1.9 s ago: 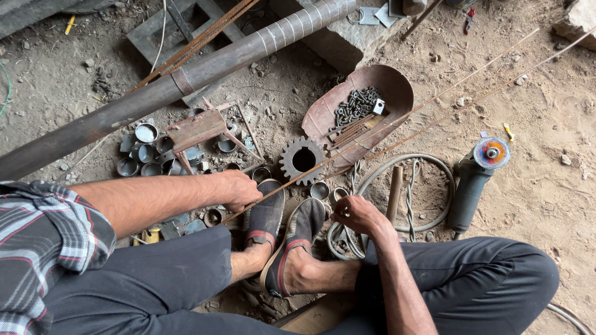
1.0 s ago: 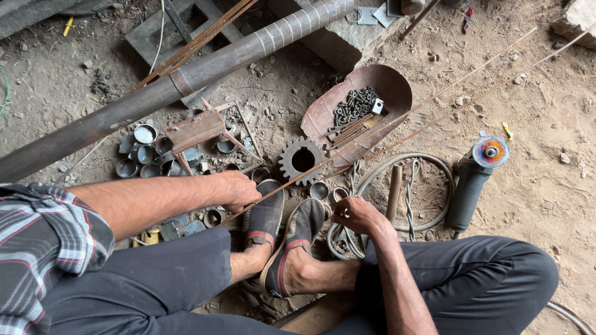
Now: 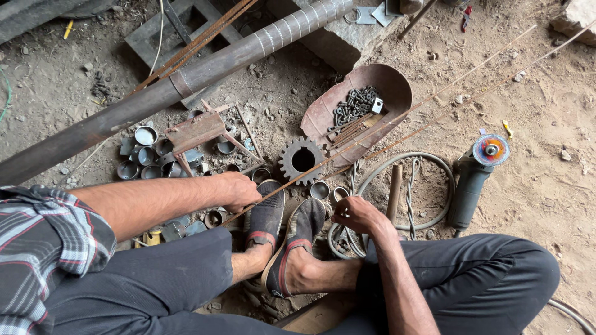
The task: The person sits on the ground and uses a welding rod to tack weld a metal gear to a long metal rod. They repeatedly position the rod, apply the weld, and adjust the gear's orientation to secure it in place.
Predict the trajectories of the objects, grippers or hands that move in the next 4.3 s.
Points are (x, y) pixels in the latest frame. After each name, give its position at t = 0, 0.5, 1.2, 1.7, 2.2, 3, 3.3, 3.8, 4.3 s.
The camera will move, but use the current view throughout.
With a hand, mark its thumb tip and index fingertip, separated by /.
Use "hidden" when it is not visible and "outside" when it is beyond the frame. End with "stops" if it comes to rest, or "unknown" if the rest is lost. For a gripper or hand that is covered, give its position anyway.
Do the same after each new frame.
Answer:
left hand: (237, 208)/(248, 202) (235, 208)/(245, 201) (239, 208)/(249, 202) (253, 208)/(260, 206) (278, 187)/(283, 178) (295, 179)/(302, 175) (294, 179)/(301, 175) stops

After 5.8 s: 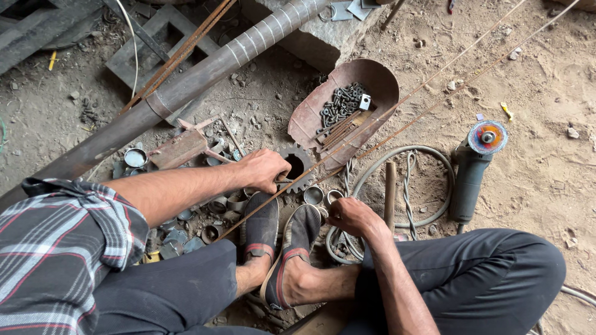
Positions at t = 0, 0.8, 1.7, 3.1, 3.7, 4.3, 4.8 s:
left hand: (268, 186)/(275, 179) (268, 183)/(274, 178) (267, 182)/(274, 178) (285, 185)/(290, 180) (285, 181)/(288, 177) stops

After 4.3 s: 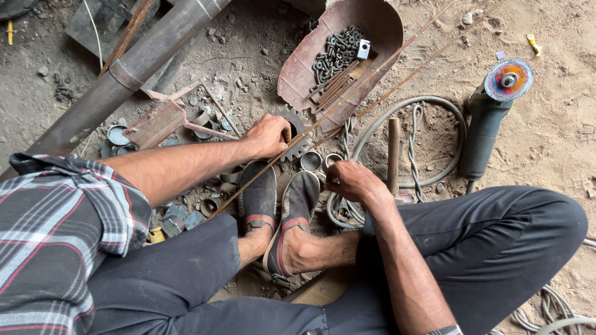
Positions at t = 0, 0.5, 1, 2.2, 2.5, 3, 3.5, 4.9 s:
long thin rusty metal rod: (366, 79) (366, 79) (366, 79) (366, 79) (366, 79) (366, 79) (366, 79) (349, 89)
left hand: (281, 143)/(285, 142) (280, 143)/(284, 141) (282, 144)/(285, 142) (283, 149)/(284, 144) (279, 149)/(282, 148) (280, 149)/(283, 147) (287, 148)/(285, 145) (227, 205)/(218, 215)
right hand: (326, 186)/(331, 181) (326, 186)/(331, 181) (327, 183)/(331, 178) (329, 187)/(333, 183) (329, 189)/(334, 183) (329, 187)/(335, 181) (331, 190)/(334, 185) (353, 118)/(341, 122)

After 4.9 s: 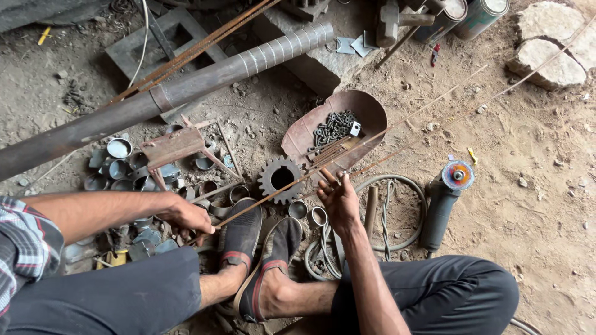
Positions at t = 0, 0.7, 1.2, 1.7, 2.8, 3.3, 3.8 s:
long thin rusty metal rod: (354, 149) (356, 146) (358, 146) (370, 152) (344, 141) (347, 145) (342, 149)
short metal rod piece: hidden (212, 225) (220, 220) (249, 211) (243, 195) (242, 202) (278, 175)
left hand: (212, 233)/(199, 243) (201, 238)/(199, 229) (206, 230)/(207, 227) (238, 224)/(236, 221) (230, 209)/(230, 205) (228, 217)/(230, 211) (262, 182)/(272, 183)
right hand: (347, 174)/(337, 176) (348, 174)/(338, 175) (357, 175)/(346, 175) (376, 174)/(367, 172) (367, 169)/(357, 172) (366, 173)/(355, 173) (351, 178)/(336, 181)

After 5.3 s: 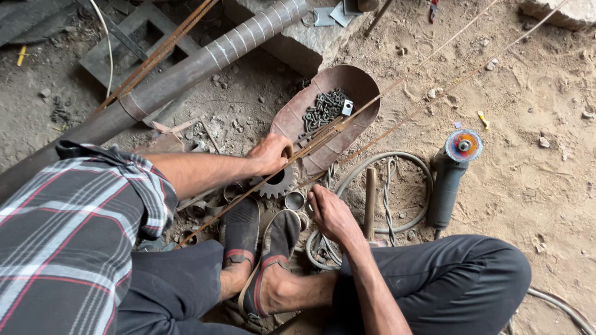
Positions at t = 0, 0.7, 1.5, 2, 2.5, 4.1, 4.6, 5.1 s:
left hand: (281, 156)/(289, 155) (282, 155)/(290, 154) (285, 158)/(291, 155) (284, 155)/(293, 152) (281, 119)/(286, 121) unknown
right hand: (311, 195)/(317, 197) (307, 198)/(315, 202) (306, 199)/(314, 203) (307, 200)/(315, 205) (307, 200)/(315, 205) (323, 186)/(329, 192) stops

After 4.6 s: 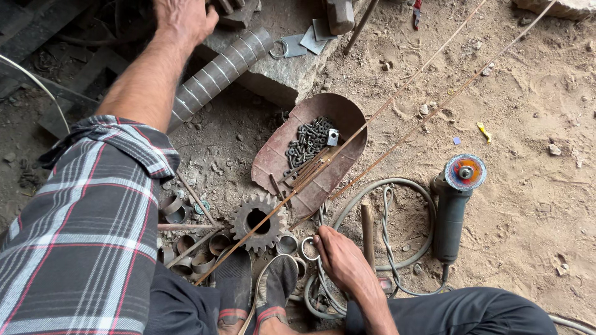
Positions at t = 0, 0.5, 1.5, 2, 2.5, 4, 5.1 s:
short metal rod piece: (277, 188) (277, 188) (277, 188) (288, 194) (289, 178) (308, 194) (298, 175)
right hand: (316, 239)/(323, 241) (314, 240)/(321, 245) (318, 242)/(326, 245) (319, 239)/(328, 242) (317, 242)/(326, 245) (342, 247)/(349, 250) (323, 235)/(333, 239)

